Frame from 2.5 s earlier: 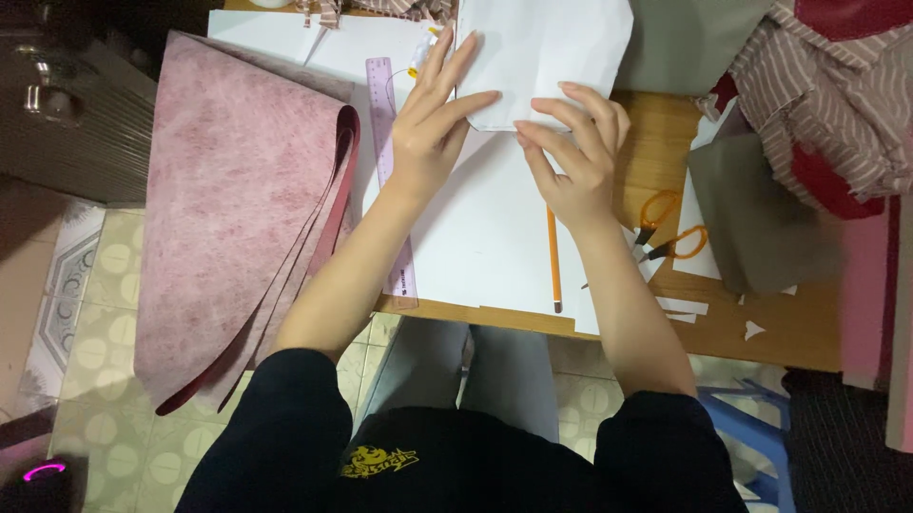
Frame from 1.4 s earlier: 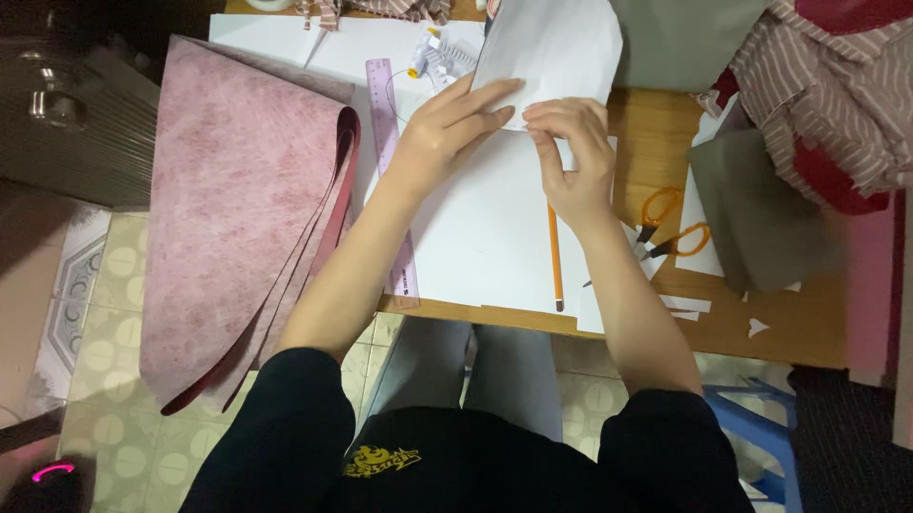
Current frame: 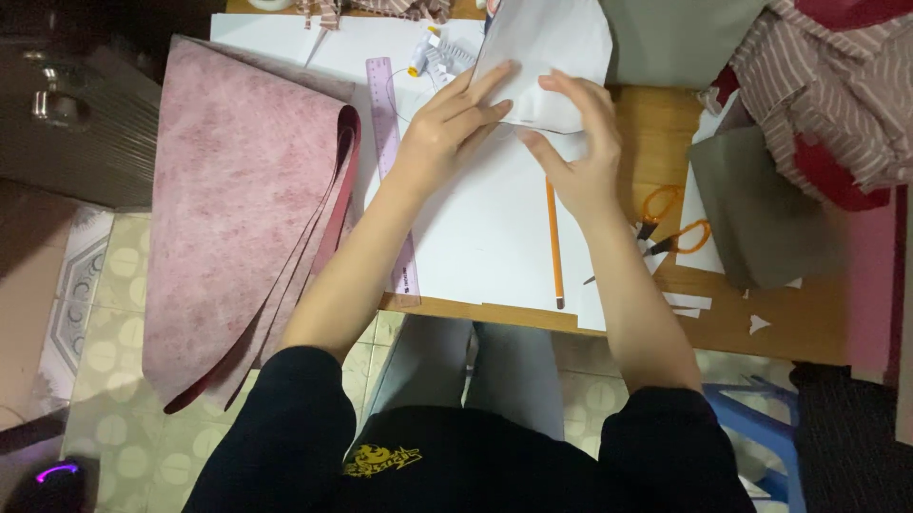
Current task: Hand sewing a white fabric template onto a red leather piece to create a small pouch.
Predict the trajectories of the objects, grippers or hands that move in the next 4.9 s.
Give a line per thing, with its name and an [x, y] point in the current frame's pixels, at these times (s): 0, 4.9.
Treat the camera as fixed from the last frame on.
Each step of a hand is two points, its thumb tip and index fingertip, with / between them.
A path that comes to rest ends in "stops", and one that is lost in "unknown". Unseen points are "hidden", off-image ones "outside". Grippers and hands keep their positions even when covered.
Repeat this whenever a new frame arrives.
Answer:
white template stitched to red leather piece: [544, 54] [493, 36]
left hand: [503, 114]/[500, 110] [446, 78]/[463, 76]

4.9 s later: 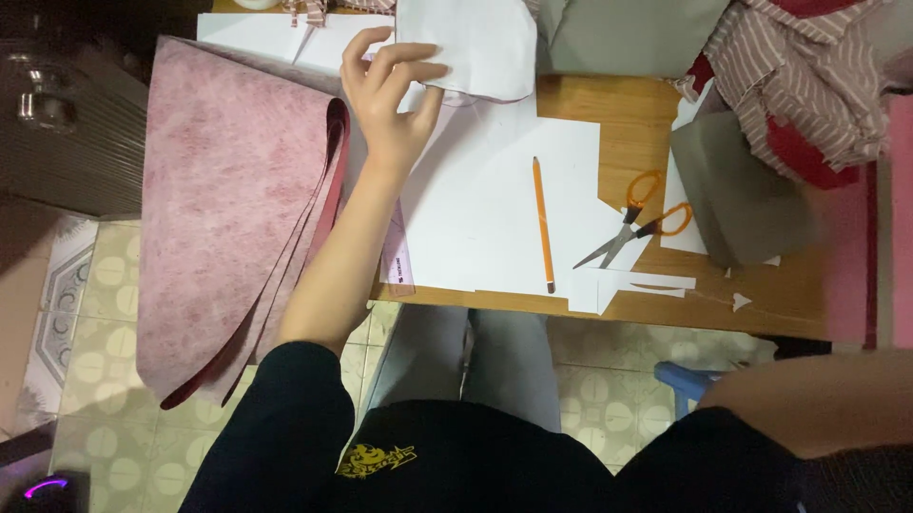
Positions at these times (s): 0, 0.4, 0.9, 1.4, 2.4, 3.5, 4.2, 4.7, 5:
white template stitched to red leather piece: [468, 36] [473, 39] [518, 63] [513, 78] [460, 66] [301, 62] [482, 79] [494, 87] [492, 86]
sewing needle with white thread: hidden hidden [551, 92] [553, 91] hidden hidden [529, 116] [550, 105] [557, 100]
left hand: [423, 78]/[440, 76] [425, 74]/[438, 75] [455, 86]/[470, 82] [489, 99]/[475, 117] [436, 53]/[425, 83] [343, 43]/[342, 63] [474, 78]/[467, 103] [479, 81]/[469, 106] [476, 76]/[462, 109]

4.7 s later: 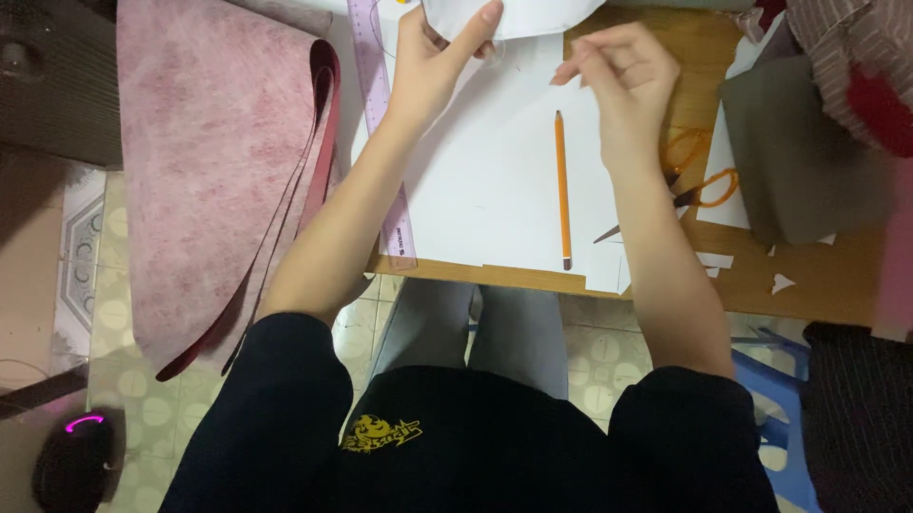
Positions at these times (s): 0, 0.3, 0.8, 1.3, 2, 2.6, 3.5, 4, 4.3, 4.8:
white template stitched to red leather piece: [514, 14] [510, 14] [512, 15] [525, 19] [530, 24] [541, 27] [546, 29] [547, 31] [550, 34] [536, 29]
sewing needle with white thread: [581, 38] [590, 32] [597, 17] [526, 72] [544, 56] [537, 68] [539, 65] [538, 63] [537, 65] [529, 53]
left hand: [494, 7]/[482, 40] [491, 0]/[473, 43] [494, 2]/[473, 49] [505, 16]/[483, 48] [510, 21]/[497, 46] [518, 33]/[498, 60] [514, 29]/[499, 71] [513, 30]/[505, 79] [516, 31]/[502, 83] [500, 18]/[499, 71]
right hand: [579, 42]/[582, 47] [604, 40]/[610, 48] [608, 31]/[601, 56] [529, 75]/[534, 72] [551, 63]/[555, 88] [543, 72]/[552, 94] [546, 71]/[552, 94] [547, 71]/[548, 95] [546, 67]/[552, 94] [543, 73]/[544, 78]

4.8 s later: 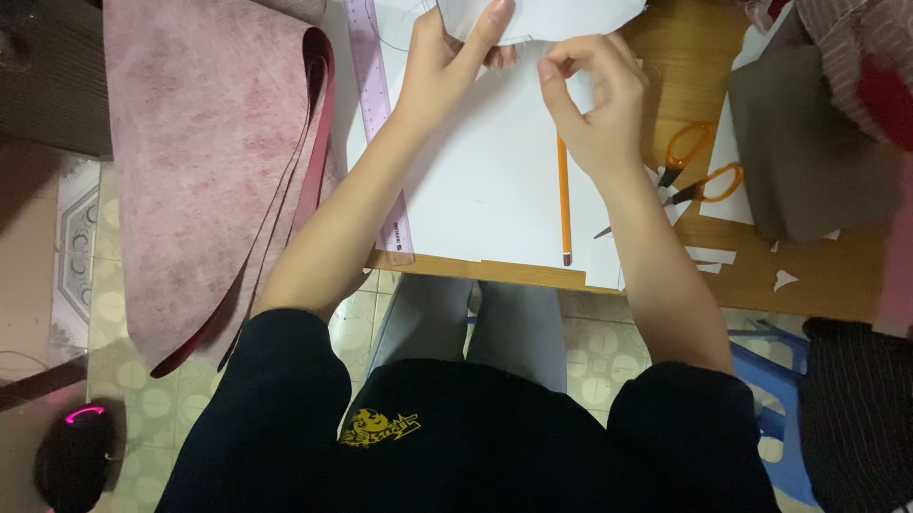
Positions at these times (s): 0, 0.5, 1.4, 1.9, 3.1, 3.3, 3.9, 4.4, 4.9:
white template stitched to red leather piece: [542, 16] [543, 14] [545, 8] outside outside [571, 17] [578, 25] [564, 19] [522, 55]
sewing needle with white thread: [534, 41] [539, 43] [537, 47] [534, 51] [516, 64] [518, 74] [523, 82] hidden hidden
left hand: [505, 4]/[503, 60] [511, 3]/[497, 62] [516, 7]/[509, 67] [521, 17]/[511, 67] [509, 9]/[476, 63] [522, 26]/[490, 84] [525, 40]/[499, 87] [522, 41]/[510, 85] [476, 15]/outside
right hand: [548, 63]/[550, 68] [557, 54]/[552, 47] [555, 56]/[553, 55] [548, 58]/[546, 61] [670, 50]/[640, 9] [674, 29]/[666, 14] [698, 36]/[685, 32] [659, 54]/[670, 63] [623, 78]/[615, 97]

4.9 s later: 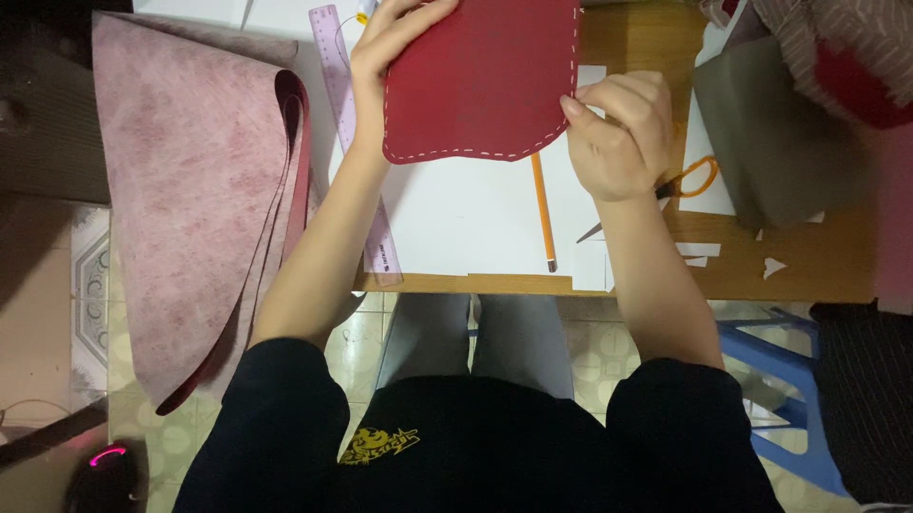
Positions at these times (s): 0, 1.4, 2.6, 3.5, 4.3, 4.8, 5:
white template stitched to red leather piece: [481, 74] [527, 20] outside outside outside outside outside
sewing needle with white thread: hidden [497, 91] [515, 57] outside hidden hidden hidden
left hand: [436, 41]/[451, 3] [483, 57]/[470, 116] [431, 18]/[426, 74] outside/[373, 92] outside/[359, 82] outside/[347, 71] outside/[334, 56]
right hand: [579, 86]/[573, 105] [502, 89]/[523, 45] [527, 54]/[526, 63] outside [902, 13]/[899, 3] outside outside

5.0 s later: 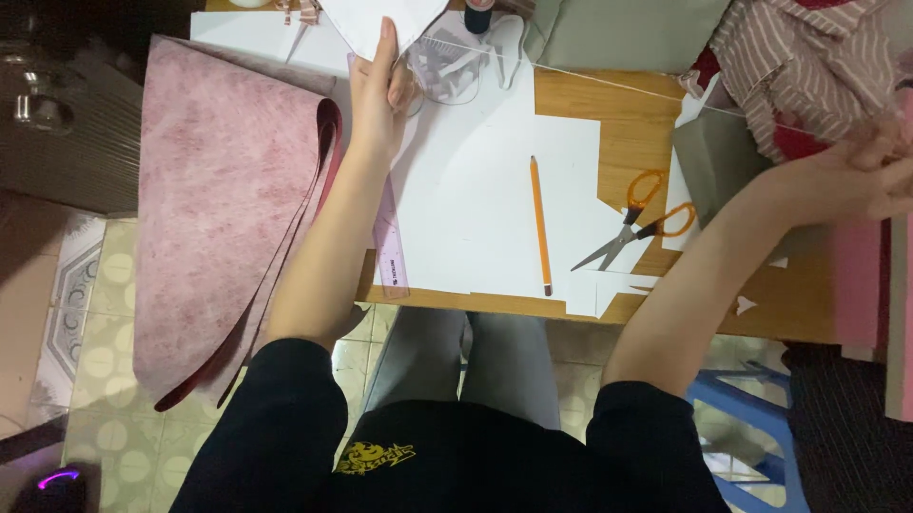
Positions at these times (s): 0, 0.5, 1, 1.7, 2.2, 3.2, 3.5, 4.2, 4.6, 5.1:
white template stitched to red leather piece: [382, 20] [388, 17] [387, 12] outside outside outside [475, 6] [532, 19] [535, 23] [521, 87]
sewing needle with white thread: hidden hidden hidden hidden hidden hidden hidden [571, 93] [581, 90] [590, 88]
left hand: [389, 24]/[381, 97] [393, 23]/[394, 98] [381, 17]/[383, 75] [355, 21]/[379, 51] [342, 25]/[358, 35] [428, 41]/[431, 74] [464, 62]/[458, 46] [493, 87]/[492, 43] [498, 98]/[493, 48] [488, 94]/[487, 91]
right hand: [901, 151]/outside outside outside outside outside [728, 61]/[758, 43] [613, 83]/[615, 80] [576, 103]/[575, 99] [586, 100]/[586, 94] [597, 94]/[597, 89]

